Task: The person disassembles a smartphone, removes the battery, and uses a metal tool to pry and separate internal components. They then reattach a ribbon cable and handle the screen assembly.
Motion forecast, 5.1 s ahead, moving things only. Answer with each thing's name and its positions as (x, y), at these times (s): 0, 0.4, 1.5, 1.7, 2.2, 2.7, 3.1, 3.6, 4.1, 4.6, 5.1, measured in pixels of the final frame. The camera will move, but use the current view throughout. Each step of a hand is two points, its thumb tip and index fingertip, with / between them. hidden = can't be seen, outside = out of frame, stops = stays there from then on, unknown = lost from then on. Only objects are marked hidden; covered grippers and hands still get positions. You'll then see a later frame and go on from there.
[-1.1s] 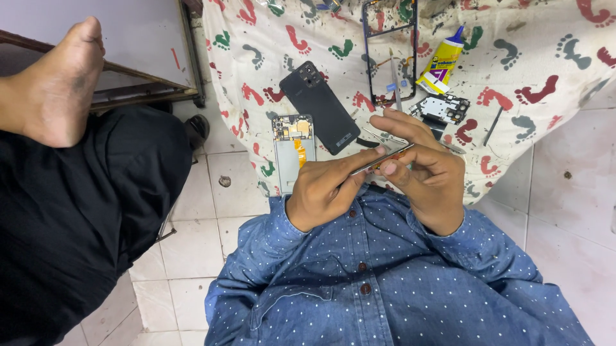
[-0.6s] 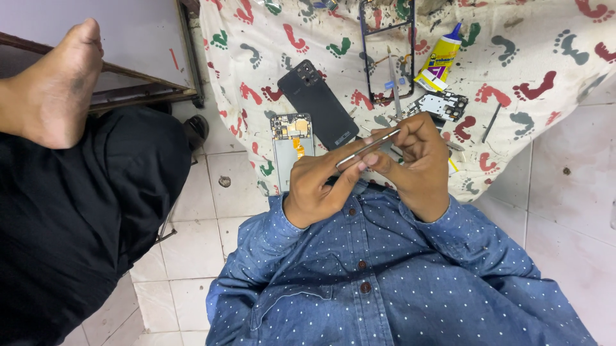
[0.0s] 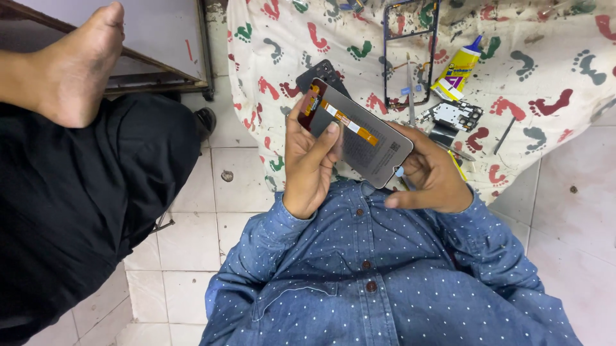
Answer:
phone display panel with orange ribbon cable: (355, 133) (399, 171) (386, 167) (381, 175) (377, 168) (377, 160) (367, 156) (358, 154) (374, 147) (372, 121) (363, 116)
phone chassis with circuit board: (305, 150) (305, 150) (327, 153) (319, 147) (333, 152) (359, 160) (355, 158) (349, 157) (372, 149) (372, 118) (363, 113)
left hand: (335, 128)/(310, 94) (369, 157)/(362, 121) (321, 185)/(307, 95) (308, 179)/(298, 95) (330, 182)/(319, 102) (356, 191)/(351, 116) (356, 187)/(351, 110) (350, 185)/(344, 109) (343, 140)/(345, 118) (308, 102)/(320, 87) (299, 95)/(313, 82)
right hand: (387, 199)/(388, 127) (351, 179)/(395, 117) (381, 217)/(398, 143) (382, 222)/(390, 149) (377, 217)/(384, 145) (370, 206)/(382, 138) (364, 204)/(375, 132) (353, 212)/(358, 144) (369, 176)/(364, 142) (423, 145)/(425, 121) (425, 138)/(424, 125)

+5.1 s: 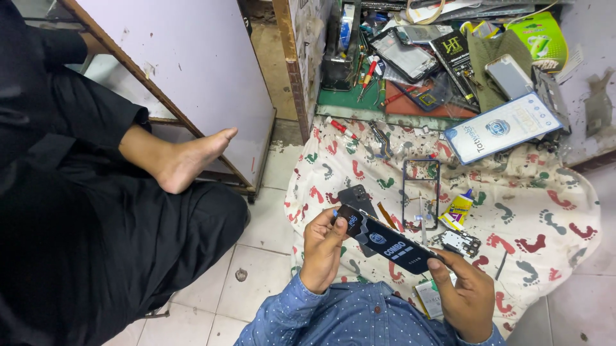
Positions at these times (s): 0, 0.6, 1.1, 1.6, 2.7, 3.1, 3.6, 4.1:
phone display panel with orange ribbon cable: (386, 239) (380, 243) (373, 232) (373, 230) (374, 234) hidden hidden hidden
phone chassis with circuit board: (386, 237) (380, 241) (374, 229) (374, 227) (374, 230) (345, 242) (328, 244) (309, 249)
left hand: (343, 218)/(353, 211) (338, 223)/(348, 214) (326, 216)/(334, 206) (323, 214)/(335, 206) (324, 215)/(334, 205) (312, 218)/(344, 203) (286, 220)/(340, 207) (273, 273)/(325, 219)
right hand: (434, 263)/(432, 253) (430, 264)/(428, 252) (407, 267)/(411, 254) (403, 268)/(409, 252) (403, 265)/(414, 259) (385, 279)/(378, 265) (361, 284)/(350, 267) (328, 278)/(327, 264)

